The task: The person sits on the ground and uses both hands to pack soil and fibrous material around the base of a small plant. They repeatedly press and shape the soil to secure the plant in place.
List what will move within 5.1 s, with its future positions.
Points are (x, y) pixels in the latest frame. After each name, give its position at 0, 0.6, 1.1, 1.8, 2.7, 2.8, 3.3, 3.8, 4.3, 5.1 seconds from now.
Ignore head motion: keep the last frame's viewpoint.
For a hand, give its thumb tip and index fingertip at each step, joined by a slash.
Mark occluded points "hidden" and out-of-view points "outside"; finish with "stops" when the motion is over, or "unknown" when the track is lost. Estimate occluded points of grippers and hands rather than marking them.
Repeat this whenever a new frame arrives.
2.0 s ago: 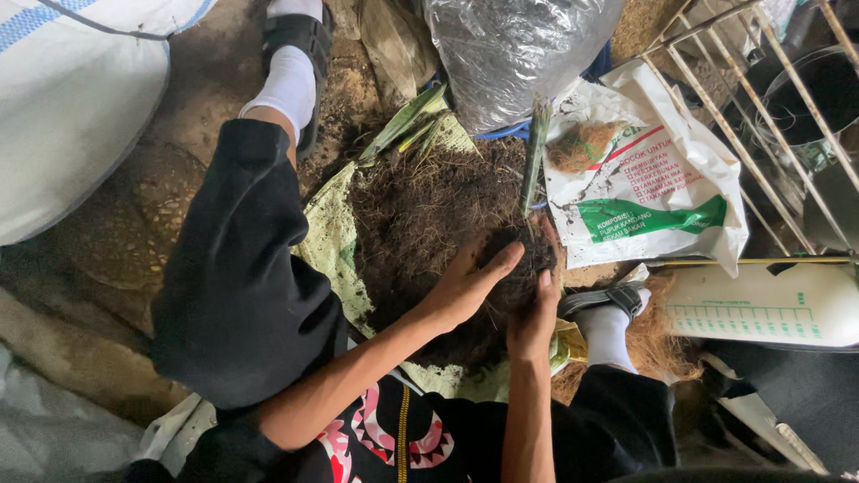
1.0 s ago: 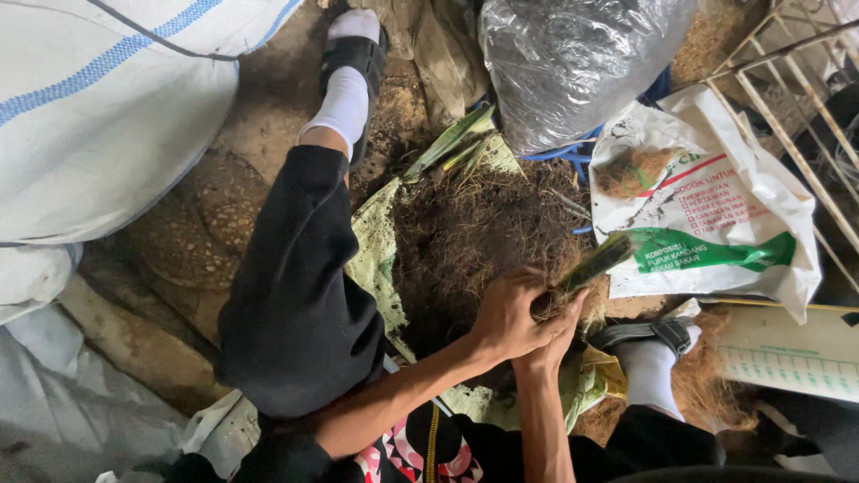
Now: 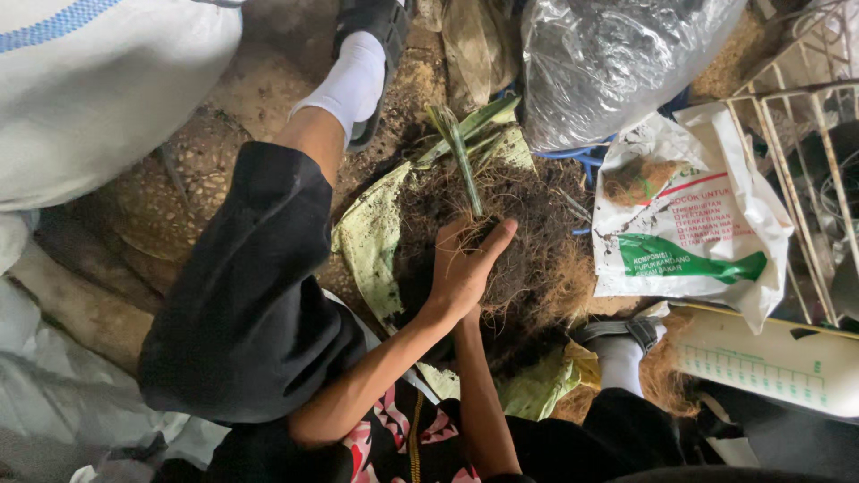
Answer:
small plant with soil and fiber root ball: (486, 239) (494, 249) (513, 277) (509, 271) (510, 277) (511, 280) (520, 310) (540, 339) (545, 344) (542, 347)
left hand: (511, 226)/(506, 239) (517, 240)/(514, 249) (538, 271)/(538, 274) (517, 248)/(518, 246) (518, 253)/(524, 257) (521, 256)/(526, 258) (545, 300)/(547, 298) (551, 322)/(561, 319) (543, 349)/(527, 338) (546, 364)/(549, 346)
right hand: (461, 263)/(470, 247) (549, 298)/(545, 293) (578, 345)/(587, 316) (542, 324)/(539, 299) (454, 314)/(464, 303) (458, 316)/(471, 297) (598, 343)/(581, 332) (579, 355)/(584, 331) (593, 350)/(610, 351) (599, 375)/(601, 371)

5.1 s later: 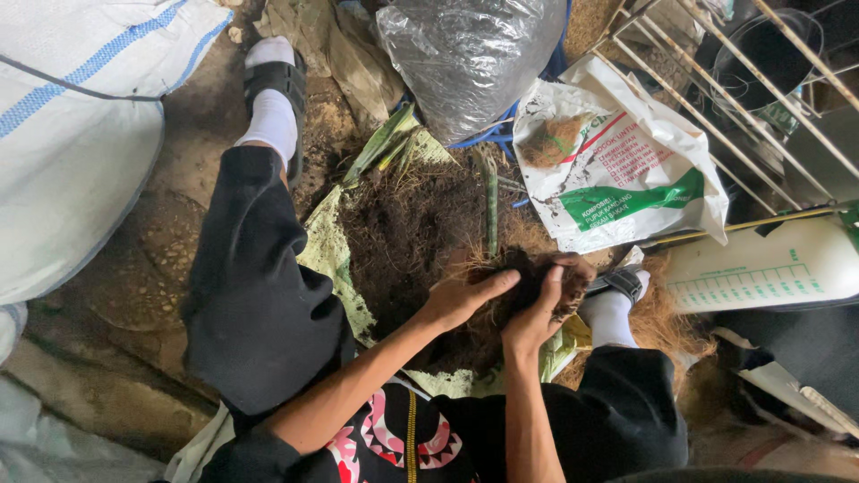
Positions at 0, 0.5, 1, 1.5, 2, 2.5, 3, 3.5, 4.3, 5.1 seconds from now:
small plant with soil and fiber root ball: (506, 271) (499, 280) (469, 247) (482, 258) (467, 269) (429, 228) (409, 215) (429, 217) (495, 262) (483, 258)
left hand: (513, 282)/(514, 270) (515, 286)/(501, 298) (488, 245)/(492, 239) (509, 281)/(501, 254) (504, 277)/(496, 269) (443, 212)/(424, 196) (393, 196)/(394, 189) (453, 219)/(436, 194) (491, 234)/(496, 239) (470, 233)/(471, 241)
right hand: (556, 270)/(558, 267) (564, 275)/(560, 268) (515, 264)/(495, 241) (503, 265)/(481, 251) (501, 264)/(473, 250) (489, 238)/(485, 225) (409, 323)/(421, 277) (439, 319)/(442, 277) (514, 290)/(517, 256) (492, 294)/(503, 258)

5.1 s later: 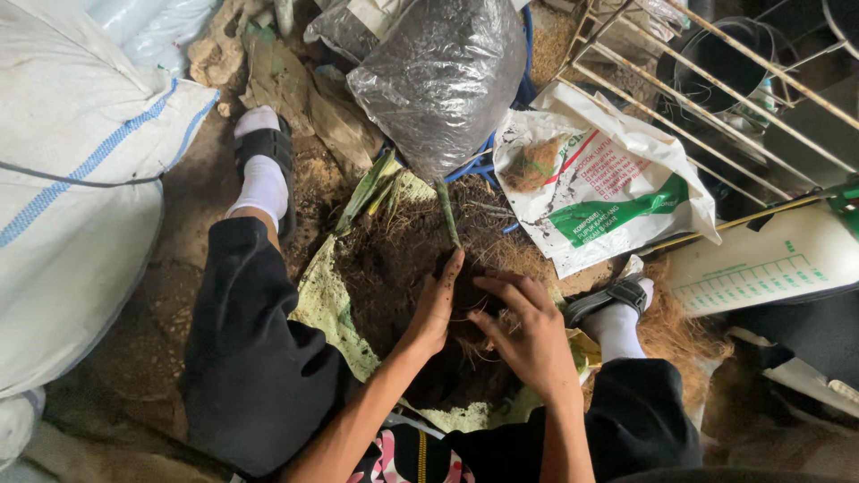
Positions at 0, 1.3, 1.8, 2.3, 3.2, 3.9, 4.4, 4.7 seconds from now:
small plant with soil and fiber root ball: (468, 282) (453, 280) (456, 278) (410, 262) (408, 254) (415, 246) (429, 248) (427, 247)
left hand: (455, 258)/(460, 265) (482, 285)/(464, 251) (485, 282)/(469, 250) (425, 259)/(410, 240) (426, 262)/(406, 238) (436, 251)/(415, 227) (451, 253)/(431, 229) (448, 252)/(435, 233)
right hand: (477, 316)/(481, 280) (495, 278)/(464, 266) (505, 279)/(465, 263) (455, 268)/(484, 254) (445, 309)/(464, 284) (505, 286)/(507, 252) (505, 291)/(498, 260) (502, 287)/(502, 259)

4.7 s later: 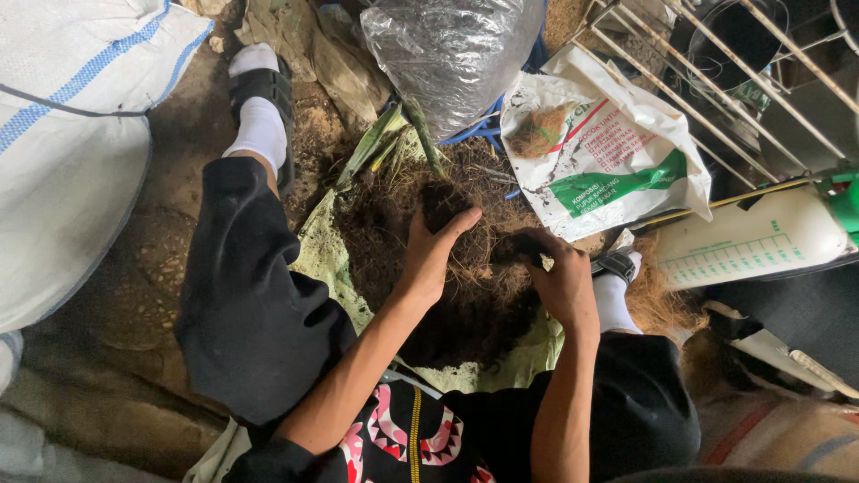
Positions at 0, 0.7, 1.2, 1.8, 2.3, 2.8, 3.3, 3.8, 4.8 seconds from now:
small plant with soil and fiber root ball: (450, 211) (449, 208) (453, 210) (496, 233) (498, 242) (492, 256) (489, 252) (492, 252) (483, 240)
left hand: (474, 216)/(458, 197) (472, 220)/(453, 195) (451, 201)/(451, 195) (477, 212)/(479, 201) (506, 243)/(513, 230) (480, 233)/(494, 235) (476, 244)/(487, 242) (463, 223)/(494, 231) (504, 237)/(474, 210)
right hand: (523, 257)/(526, 229) (433, 322)/(438, 273) (451, 311)/(437, 286) (534, 252)/(551, 218) (525, 264)/(526, 235) (526, 267)/(523, 239) (519, 273)/(516, 254) (526, 262)/(534, 223) (540, 237)/(485, 233)

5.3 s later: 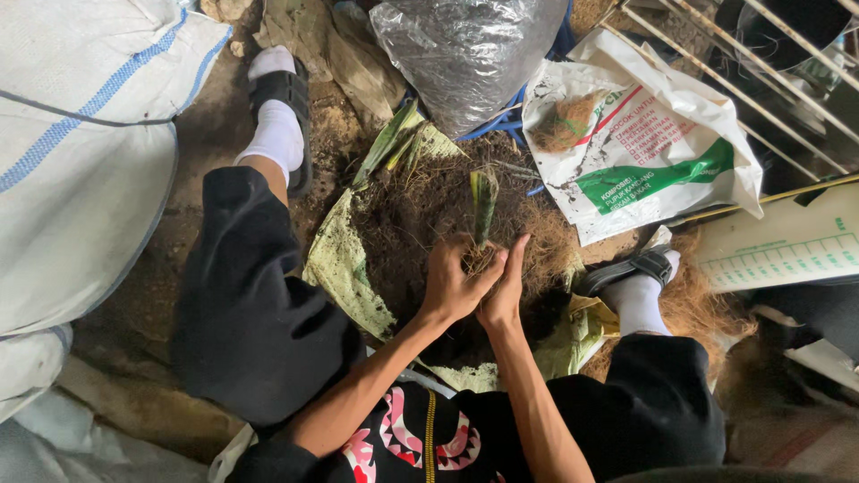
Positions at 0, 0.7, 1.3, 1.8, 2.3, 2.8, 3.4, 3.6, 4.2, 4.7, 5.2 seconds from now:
small plant with soil and fiber root ball: (479, 255) (400, 228) (394, 210) (401, 210) (447, 222) (486, 256) (482, 255) (484, 254) (483, 257) stops
left hand: (503, 258)/(492, 254) (375, 193)/(389, 206) (358, 196)/(394, 176) (361, 191)/(414, 188) (463, 217)/(456, 221) (480, 222)/(489, 221) (502, 244)/(497, 253) (506, 252)/(499, 252) (484, 238)/(487, 233) (492, 238)/(492, 238) (480, 234)/(490, 224)
right hand: (528, 240)/(477, 248) (450, 251)/(491, 219) (397, 313)/(394, 269) (427, 333)/(411, 309) (464, 293)/(479, 278) (489, 290)/(491, 237) (507, 288)/(510, 252) (516, 278)/(521, 241) (514, 295)/(513, 265) (489, 284)/(495, 266) (533, 275)/(537, 255)

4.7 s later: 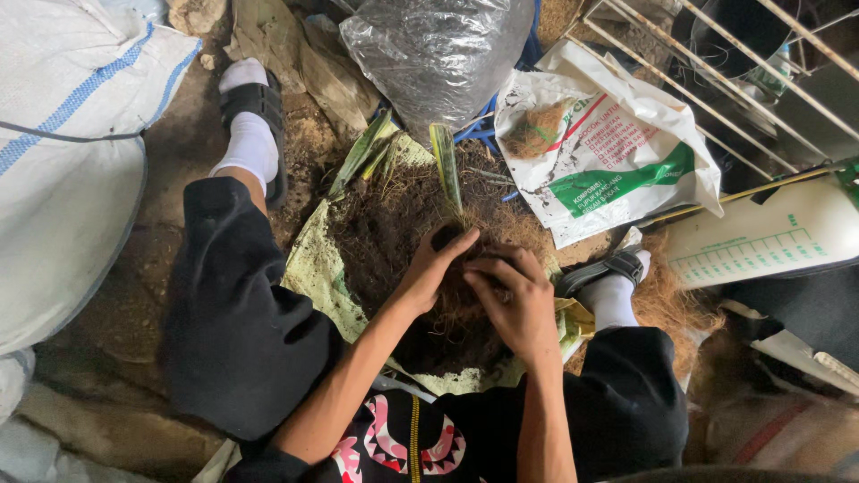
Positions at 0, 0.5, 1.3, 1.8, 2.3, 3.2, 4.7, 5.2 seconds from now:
small plant with soil and fiber root ball: (462, 255) (465, 258) (453, 245) (465, 251) (483, 263) (425, 235) (416, 246) (472, 244)
left hand: (472, 234)/(473, 235) (460, 231)/(470, 222) (462, 237)/(457, 221) (499, 256)/(476, 235) (517, 268)/(500, 258) (448, 243)/(420, 213) (418, 233)/(421, 228) (455, 235)/(464, 220)
right hand: (469, 276)/(474, 259) (510, 266)/(513, 247) (516, 246)/(528, 217) (507, 241)/(478, 232) (521, 248)/(477, 244) (486, 233)/(451, 214) (461, 285)/(463, 244) (489, 252)/(499, 217)

